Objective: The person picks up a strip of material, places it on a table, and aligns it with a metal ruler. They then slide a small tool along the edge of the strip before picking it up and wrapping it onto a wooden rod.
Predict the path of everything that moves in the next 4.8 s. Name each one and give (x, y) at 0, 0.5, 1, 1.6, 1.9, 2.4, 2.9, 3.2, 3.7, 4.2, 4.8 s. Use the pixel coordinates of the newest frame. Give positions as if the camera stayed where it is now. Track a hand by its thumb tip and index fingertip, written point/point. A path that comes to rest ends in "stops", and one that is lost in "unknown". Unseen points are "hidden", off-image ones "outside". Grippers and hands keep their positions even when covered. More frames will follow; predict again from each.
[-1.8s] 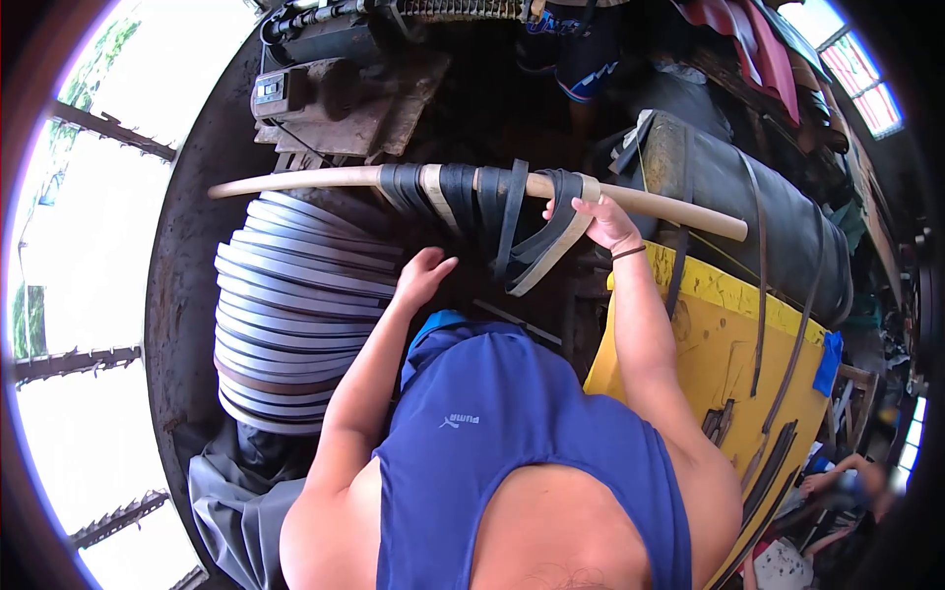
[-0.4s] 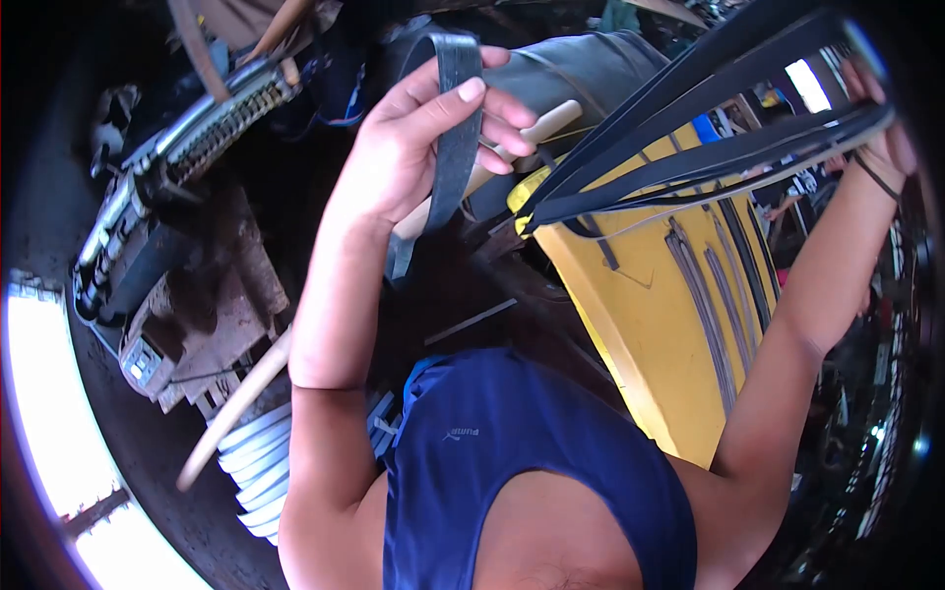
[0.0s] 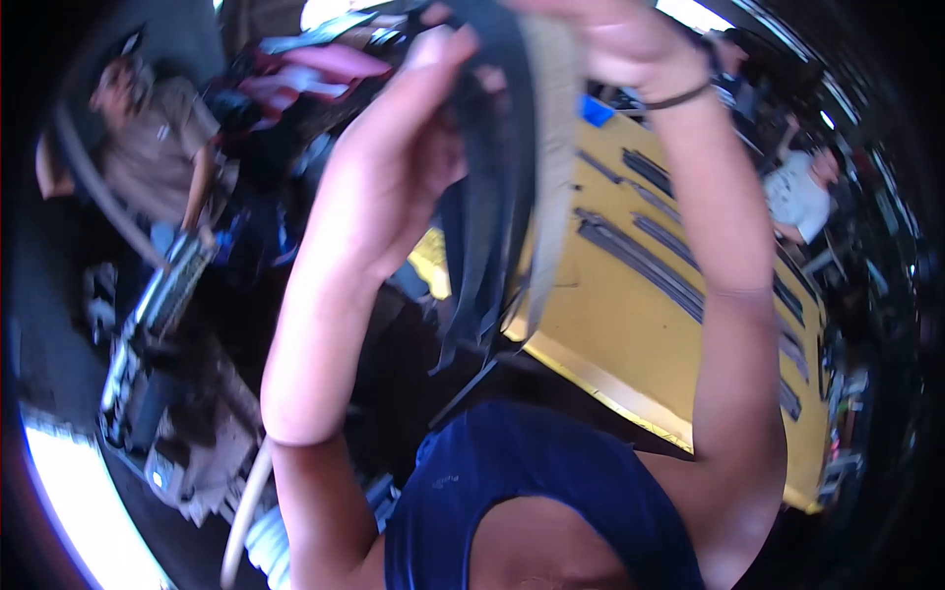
bundle of dark leather strips: (492, 162) (490, 219) (447, 283) (555, 235) (634, 182) (667, 155) (650, 148) (656, 239) (680, 328) (678, 369) (615, 365)
pale beige leather strip: (554, 147) (734, 253) (695, 337) (819, 359) (861, 326) (857, 284) (784, 243) (761, 269) (778, 327) (764, 341) (685, 334)
left hand: (409, 49)/(483, 59) (754, 164)/(732, 170) (769, 353)/(755, 270) (855, 403)/(848, 357) (893, 388)/(888, 350) (900, 346)/(892, 317) (796, 190)/(783, 185) (683, 170)/(669, 162) (653, 198)/(670, 190) (634, 256)/(644, 250) (536, 252)/(541, 253)
right hand: outside/(442, 7) (748, 176)/(726, 203) (634, 458)/(642, 386) (740, 471)/(750, 390) (754, 430)/(789, 379) (779, 396)/(786, 376) (814, 367)/(818, 335) (839, 393)/(844, 359) (844, 413)/(851, 389) (846, 404)/(851, 381) (764, 415)/(773, 401)

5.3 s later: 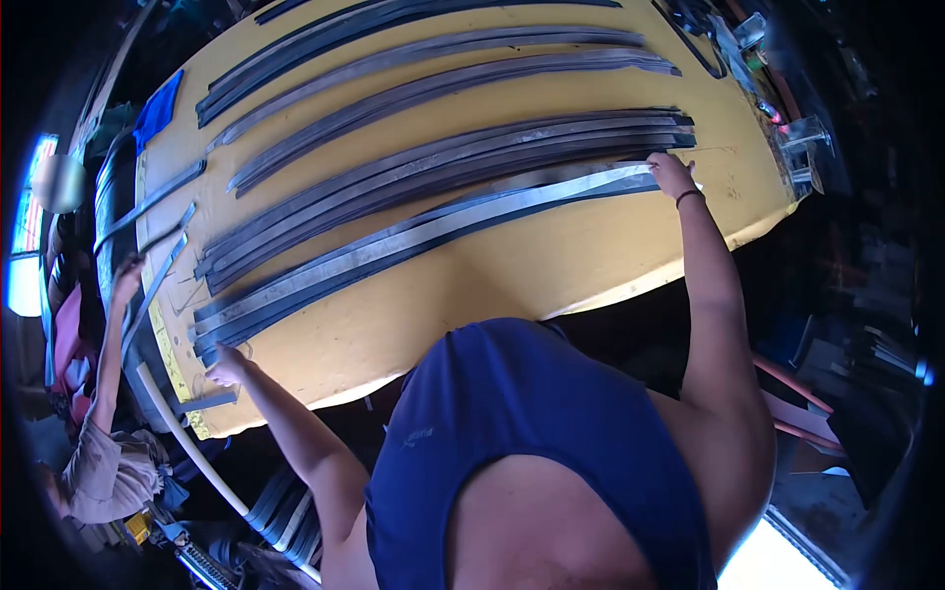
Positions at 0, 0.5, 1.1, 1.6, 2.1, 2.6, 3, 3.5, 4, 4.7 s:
bundle of dark leather strips: (436, 233) (416, 211) stops
pale beige leather strip: (440, 223) (462, 211) (428, 196) (428, 196) (428, 196) (379, 215) (362, 269) (319, 337) (258, 340) (357, 329)
left hand: (220, 337)/(215, 359) (342, 289)/(309, 278) (342, 288)/(309, 278) (342, 290)/(307, 282) (336, 292)/(304, 285) (336, 295)/(303, 290) (370, 293)/(319, 272) (386, 293)/(415, 254) (202, 383)/(207, 344) (255, 377)/(255, 368)
right hand: (653, 166)/(650, 167) (690, 162)/(687, 153) (639, 220)/(653, 210) (638, 214)/(648, 202) (640, 204)/(655, 183) (648, 168)/(646, 163) (634, 178)/(623, 166) (446, 299)/(459, 244) (421, 380)/(417, 359) (658, 207)/(651, 189)

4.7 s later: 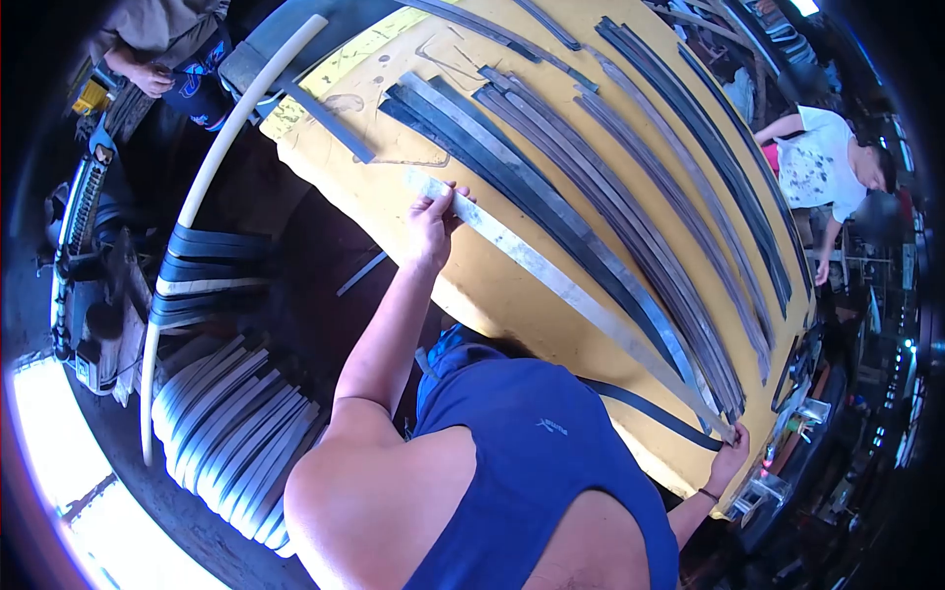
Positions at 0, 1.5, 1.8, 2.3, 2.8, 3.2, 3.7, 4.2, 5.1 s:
pale beige leather strip: (569, 292) (557, 332) (554, 357) stops
long grey-brown leather strip: (709, 184) (709, 184) (709, 184) (709, 184) (709, 184) (709, 184) (709, 184) (709, 184) (706, 218)
left hand: (447, 190)/(453, 185) (437, 211)/(389, 191) (510, 272)/(480, 239) (518, 256)/(500, 224) (623, 299)/(623, 264) (632, 306)/(633, 273) (631, 300)/(630, 269) stops
right hand: (729, 434)/(735, 424) (709, 467)/(719, 463) (695, 434)/(704, 438) (703, 437)/(715, 440) (699, 421)/(712, 413) (703, 426)/(716, 418) (743, 349)/(755, 346) (731, 294)/(738, 289) (778, 338)/(778, 336)

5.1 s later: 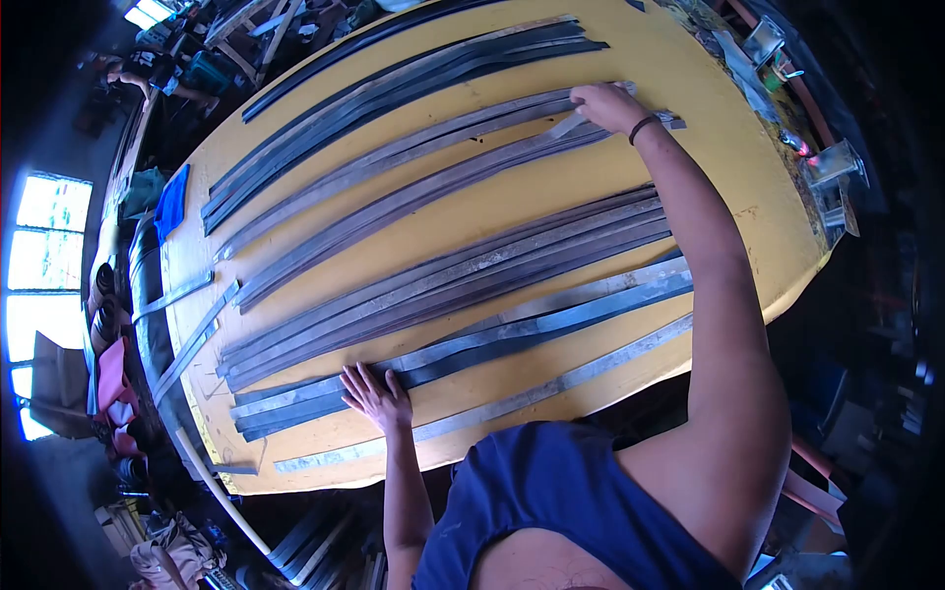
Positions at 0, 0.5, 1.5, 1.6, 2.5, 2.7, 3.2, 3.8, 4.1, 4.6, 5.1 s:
long grey-brown leather strip: (421, 139) (412, 141) (280, 147) (283, 122) (288, 241) (266, 233) (364, 391) (350, 383) (357, 391) (364, 387) (369, 392)
left hand: (388, 373)/(356, 364) (388, 373)/(356, 365) (343, 355)/(392, 316) (303, 341)/(369, 292) (142, 392)/(140, 373) (135, 402)/(132, 390) (212, 466)/(204, 455) (210, 509)/(197, 497) (208, 497)/(195, 487) (206, 476)/(195, 466) (202, 504)/(190, 483)
right hand: (581, 108)/(580, 106) (489, 107)/(492, 101) (142, 423)/(130, 405) (158, 494)/(128, 465) (440, 365)/(431, 351) (475, 331)/(466, 316) (826, 311)/(832, 285) (798, 276)/(796, 254) (800, 287)/(805, 275) (791, 320)/(794, 307) (791, 288)/(796, 278)

